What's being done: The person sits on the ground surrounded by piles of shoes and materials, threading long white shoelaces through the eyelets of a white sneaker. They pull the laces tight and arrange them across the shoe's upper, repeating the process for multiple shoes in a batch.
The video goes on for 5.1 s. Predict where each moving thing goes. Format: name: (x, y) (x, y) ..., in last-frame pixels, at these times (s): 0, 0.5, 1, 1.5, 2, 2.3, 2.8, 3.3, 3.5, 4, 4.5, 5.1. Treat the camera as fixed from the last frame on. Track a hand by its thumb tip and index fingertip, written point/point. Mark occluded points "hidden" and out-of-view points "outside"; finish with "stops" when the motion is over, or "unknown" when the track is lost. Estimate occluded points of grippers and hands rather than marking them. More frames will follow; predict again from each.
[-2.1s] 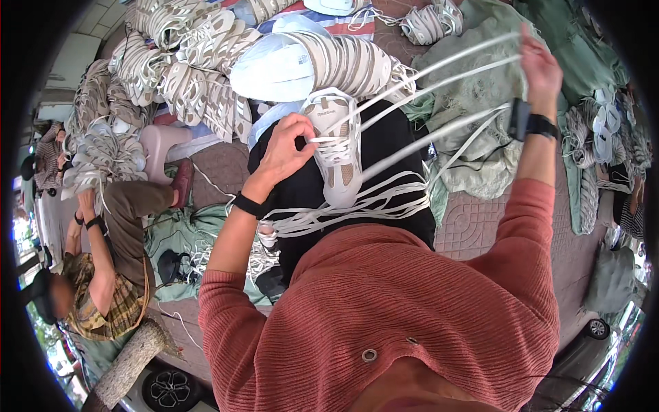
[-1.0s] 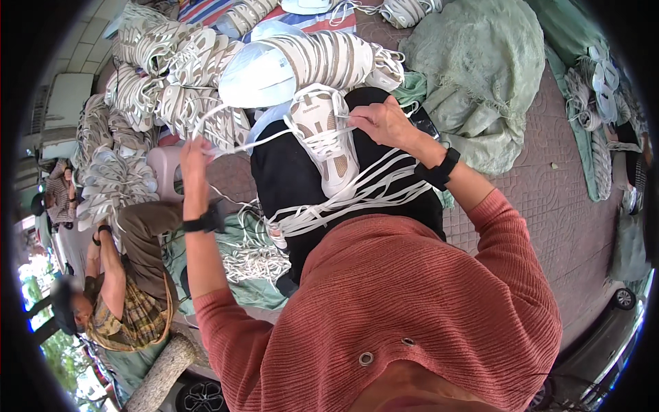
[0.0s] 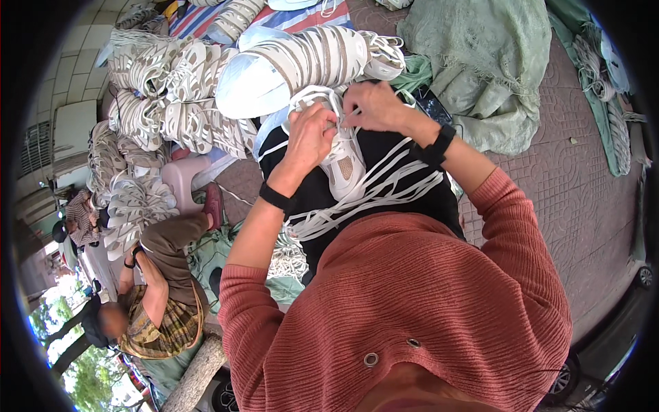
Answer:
white and beige sneaker upper: (336, 144) (333, 141) (332, 144) (330, 142) (328, 143) (334, 141) (331, 141) (333, 140) (331, 142) (329, 145) (306, 164) (326, 154)
long white shoelace: (338, 140) (331, 139) (339, 134) (314, 148) (322, 141) (326, 142) (327, 140) (354, 133) (321, 144) (317, 148) (301, 171) (336, 141)
left hand: (334, 129)/(334, 122) (186, 127)/(186, 117) (100, 188)/(100, 188) (127, 162)/(135, 145) (125, 150)/(125, 154) (130, 153)/(129, 157) (137, 149)/(138, 143) (99, 175)/(100, 174) (128, 164)/(128, 164) (101, 170)/(105, 154) (78, 162)/(82, 138) (321, 144)/(316, 141)
right hand: (352, 121)/(349, 108) (346, 120)/(339, 102) (338, 122)/(330, 115) (336, 151)/(336, 145) (335, 117)/(335, 116) (367, 126)/(373, 128) (345, 111)/(353, 112) (367, 147)/(380, 144) (330, 148)/(326, 137) (299, 119)/(292, 105) (303, 80)/(299, 95) (453, 49)/(447, 59)

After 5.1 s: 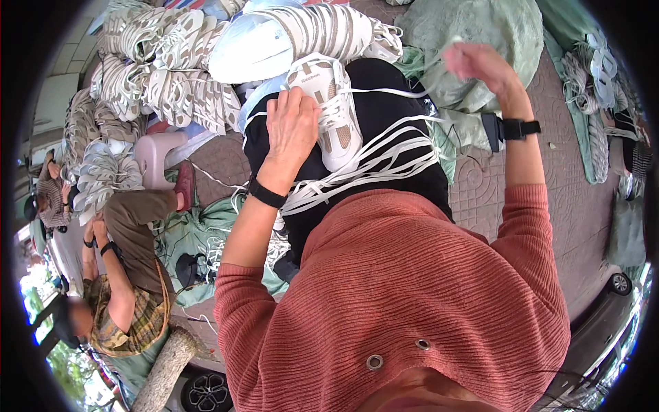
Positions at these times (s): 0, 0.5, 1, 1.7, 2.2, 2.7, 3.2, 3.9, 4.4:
long white shoelace: (333, 111) (328, 114) (318, 114) (323, 115) (334, 111) (340, 106) (331, 106) (329, 112) (335, 101)
left hand: (317, 113)/(313, 109) (301, 111)/(302, 100) (306, 106)/(303, 98) (308, 106)/(305, 98) (318, 111)/(310, 103) (336, 118)/(325, 102) (339, 132)/(335, 123) (260, 88)/(264, 90) (111, 212)/(113, 200)
right hand: (457, 40)/(449, 48) (340, 94)/(340, 89) (331, 118)/(336, 119) (330, 116)/(327, 111) (363, 98)/(362, 90) (361, 88)/(365, 85) (354, 46)/(352, 52) (437, 42)/(425, 40) (532, 116)/(526, 107)

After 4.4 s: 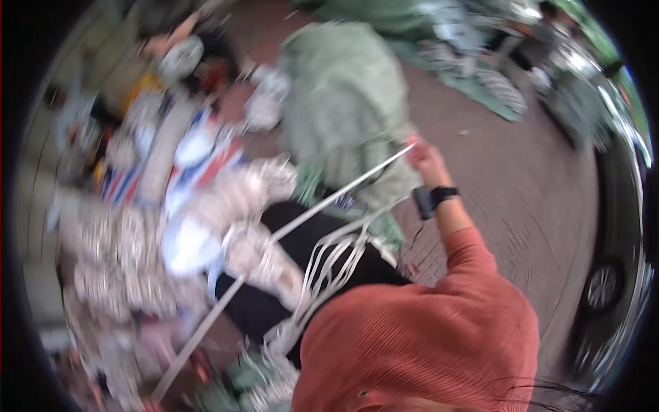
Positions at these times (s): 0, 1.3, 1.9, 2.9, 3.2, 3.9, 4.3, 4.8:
left hand: (144, 389)/(141, 379) (247, 267)/(247, 268) (245, 263)/(244, 262) (248, 265)/(243, 261) (250, 262)/(247, 259) (250, 263)/(246, 259) (247, 260)/(246, 258) (242, 266)/(233, 258)
right hand: (427, 142)/(418, 138) (276, 223)/(277, 220) (267, 237)/(265, 232) (263, 231)/(261, 227) (258, 231)/(257, 228) (240, 174)/(240, 179) (261, 248)/(257, 242) (262, 256)/(260, 250)

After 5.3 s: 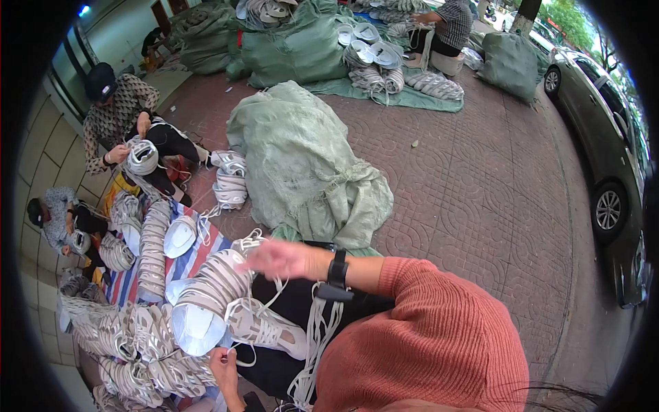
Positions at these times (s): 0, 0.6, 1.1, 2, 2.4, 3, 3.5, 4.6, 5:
left hand: (232, 353)/(230, 357) (242, 341)/(240, 336) (252, 340)/(253, 340) (253, 331)/(250, 332) (265, 340)/(262, 337) (248, 337)/(245, 336) (256, 340)/(253, 339) (255, 341)/(253, 341) (251, 346)/(248, 342)
right hand: (257, 250)/(252, 257) (281, 225)/(277, 226) (260, 318)/(256, 312) (257, 318)/(254, 315) (262, 318)/(255, 318) (250, 308)/(250, 304) (258, 323)/(259, 314) (258, 322)/(255, 316) (259, 320)/(254, 316)

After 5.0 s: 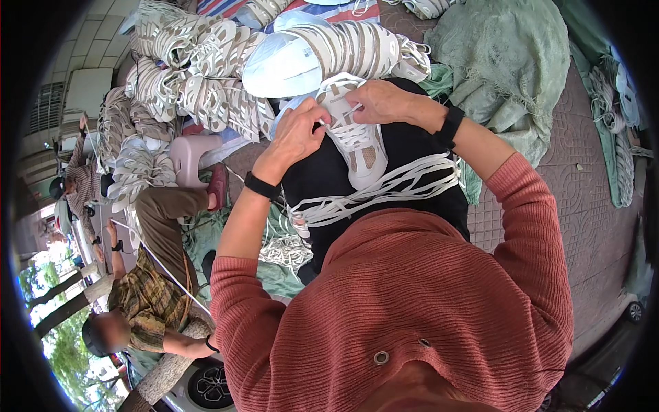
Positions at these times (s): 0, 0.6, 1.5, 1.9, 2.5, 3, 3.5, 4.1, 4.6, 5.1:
long white shoelace: (353, 134) (358, 133) (364, 134) (368, 133) (352, 134) (349, 128) (351, 132) (352, 132) (346, 137) (356, 131)
left hand: (322, 128)/(324, 122) (344, 123)/(342, 112) (358, 151)/(360, 148) (369, 146)/(369, 141) (336, 121)/(335, 117) (294, 125)/(293, 120) (181, 221)/(182, 222) (174, 216)/(175, 218) (300, 134)/(298, 123) (341, 121)/(334, 116)
right hand: (358, 115)/(357, 106) (354, 119)/(361, 121) (367, 111)/(366, 111) (357, 110)/(359, 111) (354, 113)/(356, 112) (362, 126)/(352, 119) (437, 316)/(429, 309) (524, 317)/(502, 322) (585, 302)/(562, 294) (496, 170)/(498, 174)

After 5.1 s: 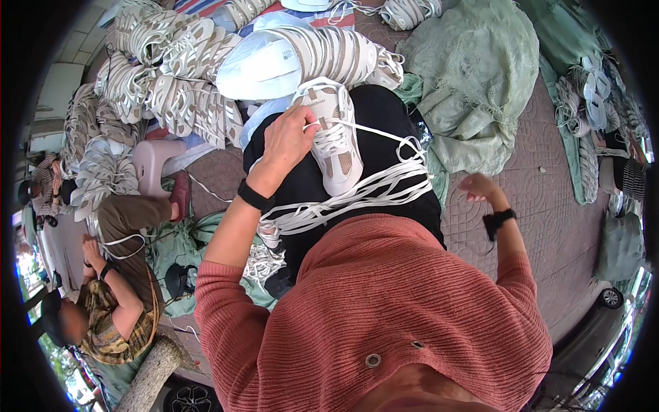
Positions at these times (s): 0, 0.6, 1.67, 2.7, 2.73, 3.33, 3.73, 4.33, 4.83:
long white shoelace: (331, 136) (330, 138) (331, 133) (327, 132) (329, 131) (328, 142) (310, 136) (329, 131) (330, 128)
left hand: (316, 125)/(309, 120) (302, 140)/(304, 138) (202, 148)/(201, 140) (266, 137)/(265, 136) (277, 134)/(275, 133) (303, 127)/(300, 128) (290, 130)/(286, 134) (285, 138)/(282, 134) (305, 131)/(303, 124)
right hand: (463, 174)/(465, 179) (341, 117)/(342, 113) (357, 146)/(373, 144) (441, 57)/(436, 49) (410, 61)/(403, 53) (305, 131)/(304, 129) (299, 129)/(297, 123) (328, 78)/(319, 87) (530, 22)/(522, 12)

